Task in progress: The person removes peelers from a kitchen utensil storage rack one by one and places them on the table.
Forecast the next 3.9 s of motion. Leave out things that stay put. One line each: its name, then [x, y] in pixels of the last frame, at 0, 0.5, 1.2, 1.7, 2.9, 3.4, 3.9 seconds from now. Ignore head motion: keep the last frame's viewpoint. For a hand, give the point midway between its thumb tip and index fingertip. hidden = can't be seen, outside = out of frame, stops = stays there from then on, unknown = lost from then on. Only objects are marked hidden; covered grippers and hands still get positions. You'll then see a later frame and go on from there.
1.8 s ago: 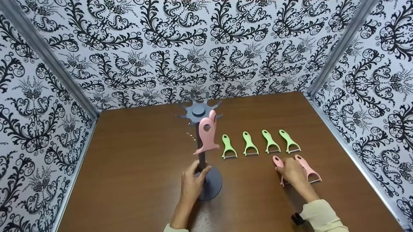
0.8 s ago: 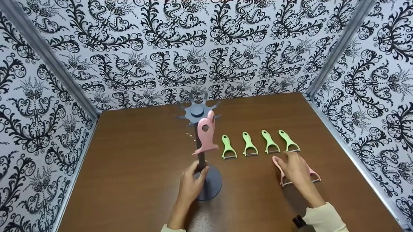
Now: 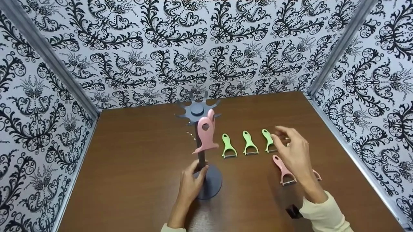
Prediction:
pink peeler: [212, 117] [212, 117] [212, 117] [212, 117] [214, 115] [221, 120] [228, 118]
right hand: [276, 134] [253, 123] [228, 125] [221, 126] [212, 126] [219, 121] [226, 118]

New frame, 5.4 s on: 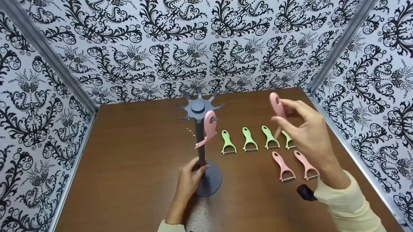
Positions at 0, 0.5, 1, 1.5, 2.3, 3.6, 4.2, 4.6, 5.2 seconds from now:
pink peeler: [279, 111] [287, 113] [288, 120] [284, 128] [274, 145] [260, 163] stops
right hand: [276, 113] [284, 116] [286, 121] [281, 130] [271, 145] [259, 164] [257, 167] stops

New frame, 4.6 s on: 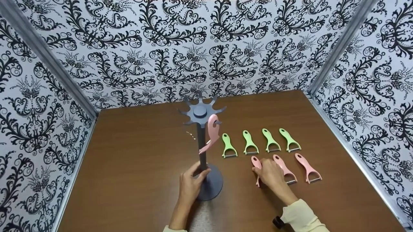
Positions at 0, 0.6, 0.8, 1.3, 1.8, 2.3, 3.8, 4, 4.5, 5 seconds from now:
right hand: [258, 171] [258, 171] [258, 171] [261, 165] [263, 150] [264, 136] [237, 127] [233, 127] [223, 127] [215, 126]

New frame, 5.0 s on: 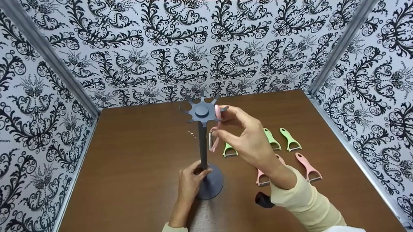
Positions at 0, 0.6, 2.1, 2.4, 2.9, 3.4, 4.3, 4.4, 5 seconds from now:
pink peeler: [218, 126] [221, 125] [236, 118] [236, 118] [247, 115] [262, 114] [267, 120] [266, 121] [262, 128]
right hand: [215, 124] [217, 125] [231, 119] [232, 119] [243, 116] [258, 116] [264, 120] [263, 121] [260, 128]

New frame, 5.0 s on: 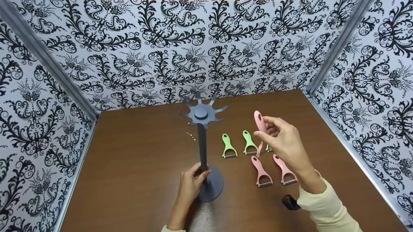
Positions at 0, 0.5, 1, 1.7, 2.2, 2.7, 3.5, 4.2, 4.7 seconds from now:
pink peeler: [261, 129] [251, 139] [245, 150] [239, 162] [235, 170] [233, 173] stops
right hand: [259, 129] [249, 139] [243, 149] [238, 162] [236, 171] stops

